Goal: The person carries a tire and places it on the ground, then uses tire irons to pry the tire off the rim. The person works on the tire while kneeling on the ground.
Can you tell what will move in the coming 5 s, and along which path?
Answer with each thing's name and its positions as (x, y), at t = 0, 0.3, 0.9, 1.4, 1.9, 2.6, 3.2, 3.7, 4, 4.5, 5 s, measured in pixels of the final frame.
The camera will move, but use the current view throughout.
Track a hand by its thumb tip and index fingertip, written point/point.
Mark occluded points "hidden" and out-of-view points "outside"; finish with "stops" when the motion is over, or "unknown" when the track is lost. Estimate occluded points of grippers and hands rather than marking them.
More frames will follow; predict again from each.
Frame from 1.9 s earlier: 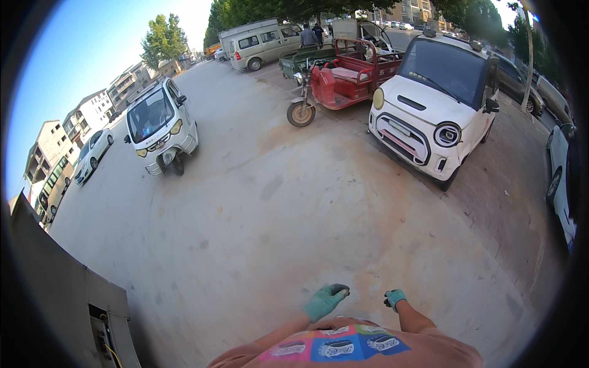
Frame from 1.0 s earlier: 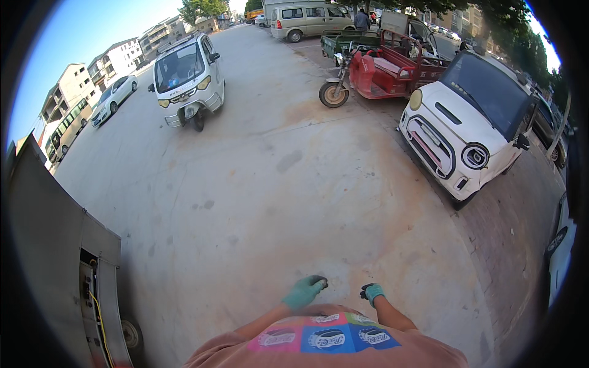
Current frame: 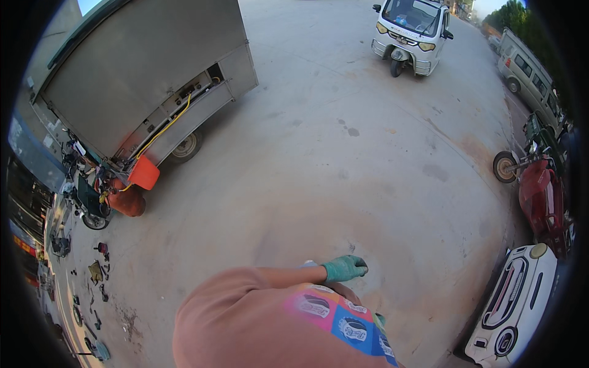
left hand: (366, 271)/(364, 268) (332, 244)/(331, 243) (269, 282)/(272, 280) (219, 329)/(222, 324) (181, 357)/(184, 353) (148, 359)/(152, 357) (113, 363)/(115, 361) outside outside unknown
right hand: (376, 311)/(373, 308) (383, 270)/(377, 269) (346, 232)/(345, 237) (256, 259)/(269, 264) (192, 272)/(202, 277) (131, 317)/(138, 319) (139, 296)/(143, 298) (98, 338)/(101, 339) (108, 342)/(110, 342) (114, 336)/(117, 337) unknown

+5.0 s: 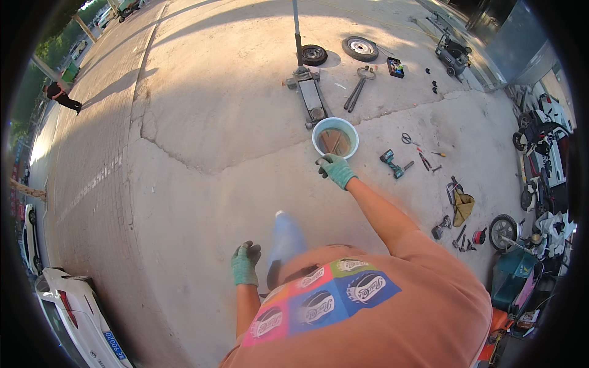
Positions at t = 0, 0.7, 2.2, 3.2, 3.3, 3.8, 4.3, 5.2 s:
left hand: (242, 242)/(247, 239) (185, 99)/(191, 104) outside outside outside outside outside outside
right hand: (319, 161)/(318, 163) (314, 130)/(314, 135) (299, 20)/(299, 24) (357, 11)/(356, 14) (353, 14)/(352, 16) (350, 17)/(349, 19) (351, 15)/(350, 17) (380, 6)/(379, 8)

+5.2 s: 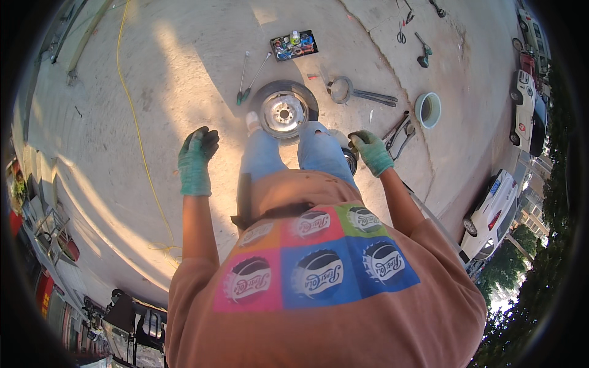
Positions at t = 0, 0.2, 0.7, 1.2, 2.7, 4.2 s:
left hand: (198, 132)/(205, 129) (219, 124)/(226, 121) (273, 124)/(276, 123) (306, 120)/(303, 120) (227, 138)/(233, 136) (228, 138)/(233, 136)
right hand: (352, 137)/(350, 137) (357, 139)/(353, 137) (387, 133)/(384, 134) (393, 123)/(389, 125) (356, 87)/(352, 89) (337, 85)/(336, 89)

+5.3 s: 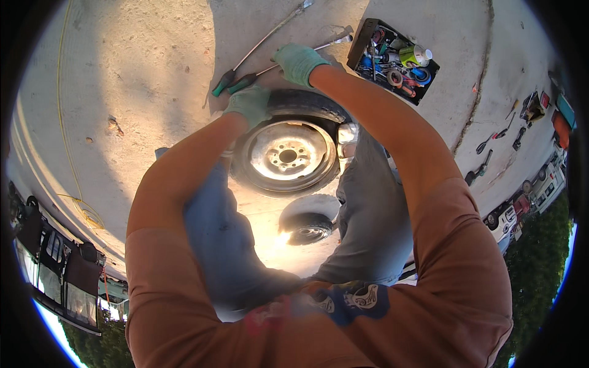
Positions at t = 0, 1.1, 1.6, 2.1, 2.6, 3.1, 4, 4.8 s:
tire iron with green and black handle: (285, 63) (314, 45) (326, 65) (320, 70) (297, 85) (301, 129) (284, 163) (270, 142)
left hand: (269, 117)/(264, 97) (274, 109)/(271, 91) (281, 113)/(275, 89) (285, 112)/(279, 92) (287, 108)/(278, 91) (288, 107)/(280, 90) (288, 102)/(279, 91) (300, 191)/(275, 155)
right hand: (281, 67)/(279, 62) (310, 18)/(304, 16) (350, 73)/(335, 67) (362, 60)/(349, 61) (365, 107)/(347, 94) (351, 194)/(338, 172) (294, 231)/(297, 223) (271, 218)/(256, 207)

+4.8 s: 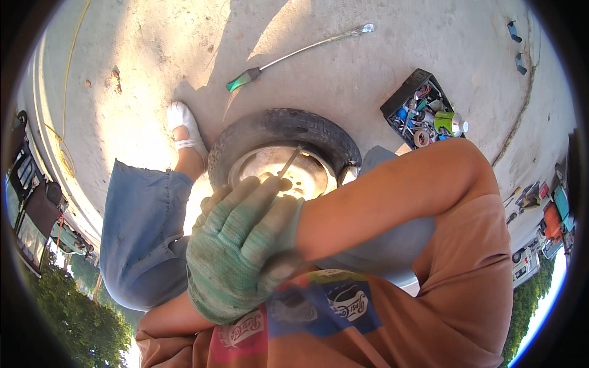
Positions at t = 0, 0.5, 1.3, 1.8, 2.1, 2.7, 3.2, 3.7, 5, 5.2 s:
tire iron with green and black handle: (281, 177) (263, 193) (265, 203) (275, 206) (277, 209) (285, 203) (282, 198) (291, 206) (298, 209) (299, 211)
tire iron with green and black handle: (294, 52) (291, 55) (381, 28) (400, 145) (390, 168) (365, 213) (345, 209) (325, 210) (333, 204) (349, 216)
left hand: (300, 252)/(283, 197) (285, 257)/(292, 223) (290, 265)/(314, 245) (288, 272)/(306, 259) (284, 274)/(299, 263) (274, 254)/(303, 245) (288, 217)/(288, 216) (302, 224)/(299, 230) (303, 218)/(299, 228) (305, 224)/(301, 232)
right hand: (248, 257)/(234, 239) (264, 62)/(254, 37) (380, 12)/outside (418, 159)/(410, 139) (413, 185)/(399, 166) (367, 241)/(362, 235) (328, 224)/(330, 228) (305, 234)/(303, 225) (309, 223)/(307, 214) (335, 220)/(334, 221)

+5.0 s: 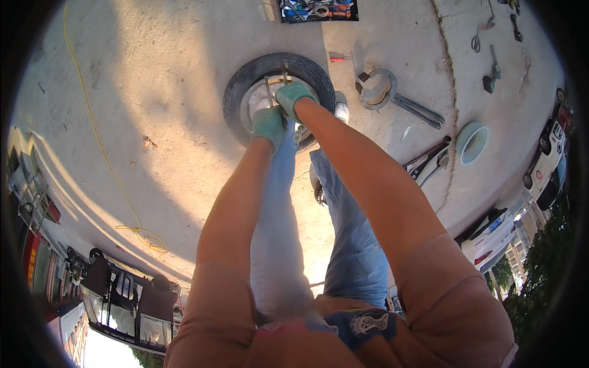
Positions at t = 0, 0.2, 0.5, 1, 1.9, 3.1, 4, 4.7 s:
tire iron with green and black handle: (271, 101) (271, 101) (272, 100) (275, 97) (260, 77) (257, 108) (258, 119) (256, 120)
tire iron with green and black handle: (286, 83) (306, 83) (297, 95) (300, 90) (277, 111) (272, 109) (282, 115) (279, 115)
left hand: (279, 104)/(283, 113) (281, 106)/(285, 113) (291, 111)/(291, 117) (290, 101)/(292, 108) (268, 81)/(266, 83) (268, 114)/(269, 119) (272, 143)/(271, 148) (267, 142)/(267, 146)
right hand: (289, 106)/(285, 104) (307, 95)/(302, 94) (292, 112)/(297, 114) (308, 116)/(307, 113) (267, 135)/(272, 137) (259, 135)/(273, 131) (283, 143)/(287, 140) (275, 142)/(283, 137)

